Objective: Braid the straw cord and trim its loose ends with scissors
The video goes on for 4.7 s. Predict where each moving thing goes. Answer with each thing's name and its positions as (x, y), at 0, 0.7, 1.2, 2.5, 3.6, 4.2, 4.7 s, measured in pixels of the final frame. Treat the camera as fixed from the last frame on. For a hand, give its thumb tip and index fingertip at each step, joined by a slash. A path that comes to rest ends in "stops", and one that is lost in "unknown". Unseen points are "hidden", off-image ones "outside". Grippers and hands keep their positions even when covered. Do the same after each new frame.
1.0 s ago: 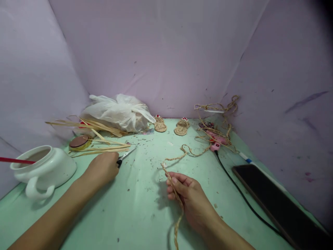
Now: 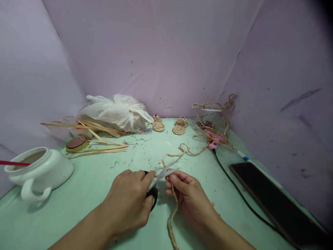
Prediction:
black-handled scissors: (157, 179) (157, 179) (156, 180) (120, 156) stops
braided straw cord: (171, 181) (170, 180) (169, 179) (164, 179) (180, 178) (165, 178) (170, 180)
left hand: (149, 194)/(155, 176) (145, 196)/(155, 175) (145, 197)/(156, 180) (115, 163)/(115, 164) (175, 213)/(162, 229) (165, 189)/(163, 204) (174, 206)/(167, 223)
right hand: (169, 175)/(168, 176) (168, 174)/(167, 176) (168, 175)/(167, 177) (164, 179)/(166, 176) (177, 169)/(176, 173) (166, 183)/(166, 183) (168, 183)/(171, 190)

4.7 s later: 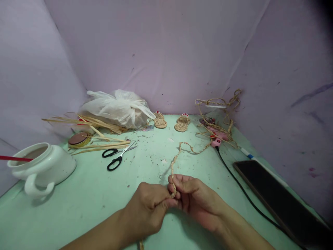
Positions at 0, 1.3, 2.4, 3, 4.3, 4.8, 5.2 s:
black-handled scissors: (121, 154) (123, 144) (160, 176) (159, 177) (162, 180) (159, 173) (157, 174)
left hand: (176, 204)/(169, 219) (121, 148)/(125, 147) (150, 188)/(163, 167) (143, 190)/(159, 174) (164, 193)/(165, 183) (143, 183)/(159, 165) (135, 183)/(157, 166)
right hand: (171, 180)/(174, 188) (169, 170)/(172, 177) (170, 174)/(170, 170) (170, 174)/(169, 179) (169, 174)/(169, 168) (169, 179)/(168, 175) (170, 180)/(169, 181)

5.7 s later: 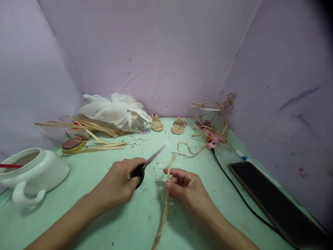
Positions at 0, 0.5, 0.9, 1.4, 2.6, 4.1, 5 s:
black-handled scissors: (145, 165) (163, 190) (150, 175) (153, 177) (156, 184) (153, 176) (154, 177)
braided straw cord: (169, 178) (167, 180) (173, 175) (168, 179) (164, 187) (172, 176) (168, 177)
left hand: (140, 177)/(149, 168) (167, 212)/(168, 197) (137, 188)/(149, 168) (139, 190)/(155, 171) (141, 199)/(158, 176) (151, 194)/(154, 180) (134, 189)/(155, 170)
right hand: (163, 184)/(162, 174) (163, 180)/(164, 183) (170, 172)/(169, 168) (165, 181)/(163, 182) (163, 185)/(157, 181) (170, 175)/(168, 171) (168, 183)/(163, 180)

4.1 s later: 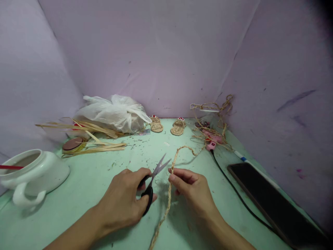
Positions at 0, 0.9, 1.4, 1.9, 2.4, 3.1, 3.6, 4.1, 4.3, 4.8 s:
black-handled scissors: (153, 176) (154, 178) (154, 182) (156, 184) (148, 169) (154, 179) (153, 181) (142, 163) (145, 164) (145, 164)
braided straw cord: (171, 176) (168, 177) (168, 175) (164, 178) (167, 177) (166, 174) (166, 176) (165, 177) (167, 177) (168, 183)
left hand: (151, 195)/(154, 180) (134, 190)/(154, 171) (133, 194)/(153, 184) (138, 199)/(156, 175) (136, 184)/(152, 174) (140, 193)/(157, 172) (133, 198)/(154, 181) (147, 175)/(145, 167) (149, 179)/(148, 171) (152, 180)/(151, 169)
right hand: (169, 175)/(168, 171) (167, 184)/(162, 180) (168, 182)/(165, 185) (165, 190)/(158, 185) (164, 183)/(162, 182) (163, 182)/(160, 177) (164, 184)/(160, 187) (161, 183)/(162, 180) (162, 184)/(165, 183) (157, 193)/(170, 192)

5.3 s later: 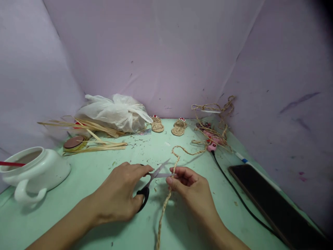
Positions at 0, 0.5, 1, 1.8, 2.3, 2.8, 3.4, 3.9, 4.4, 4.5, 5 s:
black-handled scissors: (151, 177) (156, 182) (154, 182) (159, 191) (155, 178) (151, 181) (147, 170) (156, 189) (163, 195) (160, 192) (163, 197)
braided straw cord: (172, 176) (168, 178) (168, 181) (168, 179) (172, 175) (174, 174) (171, 178) (169, 181) (185, 182) (174, 175) (174, 179)
left hand: (137, 193)/(154, 172) (140, 195)/(156, 174) (138, 194)/(157, 180) (164, 209)/(161, 194) (143, 195)/(155, 175) (133, 192)/(151, 174) (135, 183)/(148, 172) (168, 205)/(162, 191) (161, 217)/(167, 208) (162, 211)/(164, 201) (163, 218)/(167, 210)
right hand: (167, 177)/(170, 171) (161, 187)/(165, 184) (163, 185)/(168, 189) (164, 178)/(162, 181) (168, 179)/(168, 174) (167, 179)/(171, 175) (165, 182)/(167, 178) (169, 172)/(166, 178) (181, 163)/(178, 170) (183, 159)/(178, 167) (174, 173)/(181, 162)

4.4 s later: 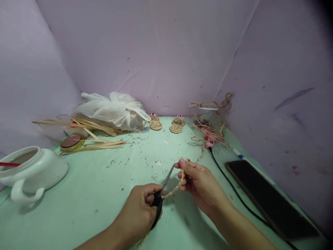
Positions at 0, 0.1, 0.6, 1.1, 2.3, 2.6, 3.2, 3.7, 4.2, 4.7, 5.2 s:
black-handled scissors: (161, 192) (158, 189) (161, 193) (154, 177) (153, 176) (153, 178) (146, 166) (150, 177) (156, 188) (160, 192) (154, 183)
braided straw cord: (182, 178) (172, 172) (172, 175) (169, 177) (170, 171) (171, 171) (170, 173) (168, 172) (174, 166) (172, 169) (165, 179)
left hand: (159, 212)/(165, 204) (160, 207)/(162, 197) (161, 214)/(165, 206) (141, 192)/(155, 170) (135, 185)/(154, 170) (134, 187)/(154, 172) (141, 182)/(150, 175) (157, 193)/(155, 177) (154, 207)/(162, 192) (160, 210)/(166, 196) (161, 199)/(157, 185)
right hand: (178, 159)/(176, 166) (181, 156)/(175, 163) (171, 170)/(178, 159) (165, 181)/(171, 168) (166, 187)/(165, 183) (166, 186)/(165, 183) (167, 177)/(170, 175) (166, 173)/(171, 171) (175, 165)/(179, 165) (174, 166)/(177, 166) (168, 169)/(164, 171)

